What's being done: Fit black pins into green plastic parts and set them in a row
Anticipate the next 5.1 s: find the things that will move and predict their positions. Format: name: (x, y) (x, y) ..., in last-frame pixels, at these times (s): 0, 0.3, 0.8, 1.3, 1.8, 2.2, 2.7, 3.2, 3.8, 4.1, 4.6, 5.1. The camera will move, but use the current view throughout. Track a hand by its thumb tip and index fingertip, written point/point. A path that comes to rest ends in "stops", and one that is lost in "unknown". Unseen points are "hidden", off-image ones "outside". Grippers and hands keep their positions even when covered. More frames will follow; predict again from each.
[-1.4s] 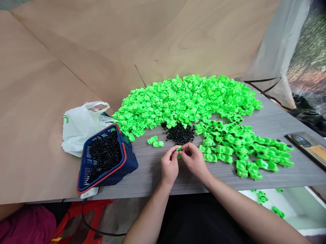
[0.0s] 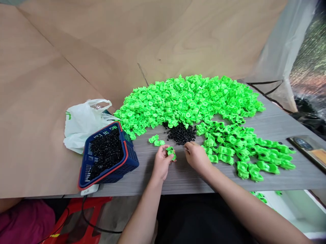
green plastic part: (171, 153) (170, 154) (171, 152) (174, 152) (174, 151) (175, 153) (176, 153) (177, 153) (178, 154) (178, 155) (178, 154) (187, 148)
small black pin: hidden hidden hidden (179, 144) hidden hidden hidden hidden (178, 152) (178, 152) (178, 152) (188, 144)
left hand: (176, 154)/(171, 146) (173, 152)/(169, 147) (173, 152)/(170, 148) (176, 150)/(171, 152) (178, 152)/(177, 144) (175, 151)/(176, 146) (176, 149)/(176, 146) (176, 150)/(177, 146) (177, 152)/(179, 148) (177, 153)/(179, 149) (177, 152)/(178, 147) (181, 146)/(183, 148)
right hand: (187, 151)/(184, 150) (186, 148)/(185, 147) (186, 144)/(184, 144) (181, 145)/(179, 144) (179, 151)/(176, 153) (179, 151)/(176, 154) (180, 152)/(179, 151) (181, 152)/(180, 151) (180, 154)/(181, 152) (180, 155)/(181, 153) (180, 154)/(179, 150) (191, 146)/(189, 142)

